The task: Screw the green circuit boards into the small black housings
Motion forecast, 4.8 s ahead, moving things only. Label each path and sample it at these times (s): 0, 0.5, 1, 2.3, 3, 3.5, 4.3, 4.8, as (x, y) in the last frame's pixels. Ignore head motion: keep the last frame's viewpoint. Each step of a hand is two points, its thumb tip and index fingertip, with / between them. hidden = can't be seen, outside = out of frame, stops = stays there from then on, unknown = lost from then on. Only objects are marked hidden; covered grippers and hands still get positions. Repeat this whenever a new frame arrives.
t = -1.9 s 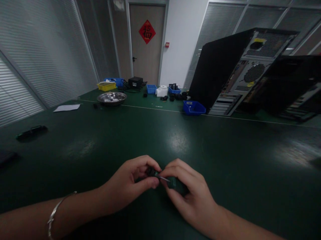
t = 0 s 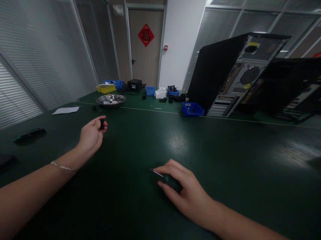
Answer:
green-handled screwdriver: (168, 179) (169, 169) (167, 174) (167, 177) (166, 178) (166, 177) (167, 173) (167, 174)
small black housing: (102, 124) (140, 154) (147, 163) (146, 166) (146, 165) (144, 159) (147, 163) (148, 165)
small green circuit board: hidden (144, 152) (146, 163) (147, 165) (147, 164) (146, 160) (147, 162) (148, 165)
left hand: (102, 123)/(107, 118) (145, 156)/(150, 149) (149, 167)/(158, 162) (148, 169)/(157, 167) (149, 169)/(157, 168) (151, 167)/(150, 158) (147, 166)/(158, 157) (146, 168)/(155, 168)
right hand: (162, 184)/(152, 174) (166, 174)/(157, 159) (165, 175)/(153, 164) (163, 179)/(151, 167) (164, 179)/(151, 168) (163, 179)/(151, 166) (166, 176)/(154, 162) (165, 177)/(152, 166)

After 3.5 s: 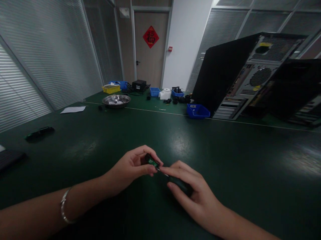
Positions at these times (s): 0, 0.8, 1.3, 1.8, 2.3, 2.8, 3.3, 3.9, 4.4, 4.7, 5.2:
green-handled screwdriver: (174, 181) (175, 176) (175, 178) (177, 174) (179, 172) (179, 170) (177, 178) (178, 172) (177, 175) (175, 179) (172, 187)
small black housing: (151, 161) (154, 165) (155, 168) (154, 168) (156, 202) (158, 201) (153, 184) (157, 176) (162, 180) stops
small green circuit board: (152, 162) (153, 164) (154, 167) (154, 166) (162, 178) (172, 193) (172, 191) (169, 178) (168, 180) (167, 182) hidden
left hand: (159, 169)/(158, 160) (153, 169)/(165, 159) (153, 170)/(162, 171) (154, 169)/(162, 173) (153, 214)/(177, 210) outside/(163, 195) (155, 195)/(166, 183) (160, 187)/(168, 168) (163, 196)/(170, 174) (163, 198)/(168, 177) (166, 189)/(167, 180)
right hand: (171, 183)/(159, 169) (173, 179)/(162, 165) (172, 181)/(159, 168) (174, 177)/(163, 164) (175, 174)/(165, 161) (175, 176)/(169, 168) (174, 203)/(174, 186) (169, 185)/(171, 178) (167, 188)/(169, 179) (167, 188)/(169, 181) (162, 194)/(163, 186)

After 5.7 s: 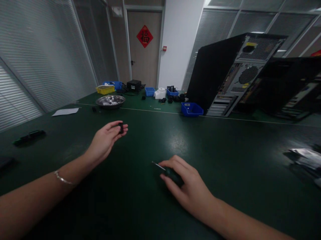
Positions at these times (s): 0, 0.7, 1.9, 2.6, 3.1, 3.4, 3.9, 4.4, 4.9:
green-handled screwdriver: (169, 173) (167, 178) (163, 183) (163, 183) (164, 184) (166, 184) (165, 184) (168, 183) (172, 173)
small black housing: (121, 128) (113, 125) (121, 130) (124, 131) (125, 132) (126, 132) (136, 142) (151, 169) (149, 170)
left hand: (121, 129)/(124, 123) (112, 125)/(116, 121) (121, 128)/(126, 126) (125, 129)/(129, 127) (126, 130)/(130, 128) (126, 131)/(130, 129) (135, 145)/(140, 141) (152, 176)/(159, 165) (150, 166)/(158, 166)
right hand: (164, 177)/(157, 169) (162, 184)/(155, 178) (159, 191)/(153, 185) (159, 192)/(154, 184) (160, 192)/(154, 186) (161, 191)/(154, 186) (161, 191)/(155, 189) (160, 192)/(156, 190) (169, 173)/(162, 160)

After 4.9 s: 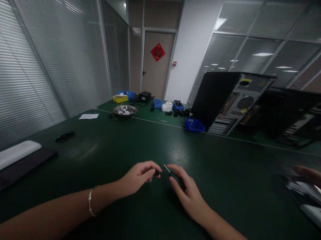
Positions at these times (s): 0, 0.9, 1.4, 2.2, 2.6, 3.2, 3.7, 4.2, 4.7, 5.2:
green-handled screwdriver: (174, 177) (177, 184) (177, 190) (177, 188) stops
small black housing: (156, 173) (158, 181) (155, 180) (157, 179) (158, 179) (159, 180) (159, 174) (156, 170) (159, 170) (159, 176)
small green circuit board: hidden (158, 180) (156, 180) (158, 178) (158, 178) (159, 179) (157, 173) (158, 171) (158, 170) (158, 175)
left hand: (158, 170)/(163, 171) (161, 187)/(167, 183) (160, 186)/(164, 182) (164, 183)/(167, 181) (163, 184)/(167, 181) (163, 185)/(169, 183) (161, 178)/(165, 174) (161, 174)/(157, 168) (158, 171)/(162, 168) (162, 178)/(167, 177)
right hand: (171, 177)/(167, 166) (174, 186)/(167, 178) (177, 193)/(168, 182) (175, 191)/(166, 181) (175, 191)/(167, 180) (175, 190)/(167, 181) (176, 189)/(168, 179) (176, 189)/(168, 179) (176, 189)/(168, 178) (175, 192)/(166, 180)

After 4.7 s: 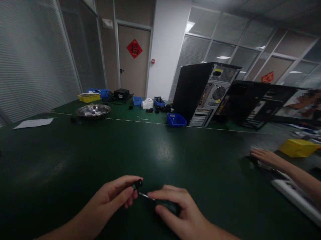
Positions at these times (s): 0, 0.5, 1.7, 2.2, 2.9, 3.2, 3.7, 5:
green-handled screwdriver: (160, 204) (160, 205) (160, 204) (161, 206) (164, 198) (163, 197) (164, 198) (159, 207)
small black housing: (137, 185) (136, 194) (135, 197) (137, 199) (134, 205) (128, 211) (126, 215) (143, 210)
small green circuit board: (135, 186) (134, 193) (135, 196) (137, 197) (136, 204) (142, 204) (152, 204) (148, 211)
left hand: (135, 188)/(142, 180) (140, 197)/(148, 191) (140, 200)/(148, 191) (140, 200)/(147, 200) (136, 211)/(147, 205) (133, 218)/(141, 216) (141, 238)/(143, 199) (152, 237)/(150, 205)
right hand: (159, 209)/(147, 197) (158, 212)/(146, 198) (159, 210)/(146, 197) (159, 212)/(147, 199) (160, 202)/(150, 191) (160, 203)/(150, 190) (159, 200)/(150, 190) (144, 223)/(144, 210)

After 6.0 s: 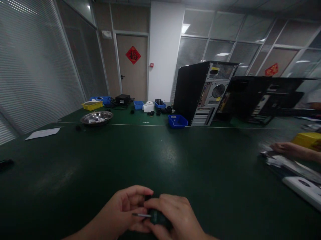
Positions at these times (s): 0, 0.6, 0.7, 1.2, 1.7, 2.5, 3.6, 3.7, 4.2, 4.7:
green-handled screwdriver: (155, 217) (167, 204) (168, 205) (159, 224) (156, 224) (161, 216) (161, 200) (162, 201) (161, 205) (160, 206)
small black housing: (148, 200) (143, 198) (145, 204) (144, 211) (142, 209) (142, 202) (139, 196) (138, 195) (135, 197) (135, 198)
left hand: (150, 213)/(151, 196) (145, 205)/(148, 192) (147, 214)/(150, 199) (150, 234)/(147, 210) (150, 224)/(145, 209) (151, 215)/(155, 195) (141, 205)/(150, 188) (138, 202)/(147, 190) (139, 201)/(145, 193) (140, 202)/(145, 196)
right hand: (147, 223)/(143, 211) (158, 213)/(151, 203) (158, 213)/(152, 203) (154, 229)/(148, 217) (157, 225)/(148, 215) (156, 222)/(146, 205) (159, 206)/(148, 193) (160, 206)/(148, 193) (160, 211)/(147, 199) (159, 213)/(146, 199)

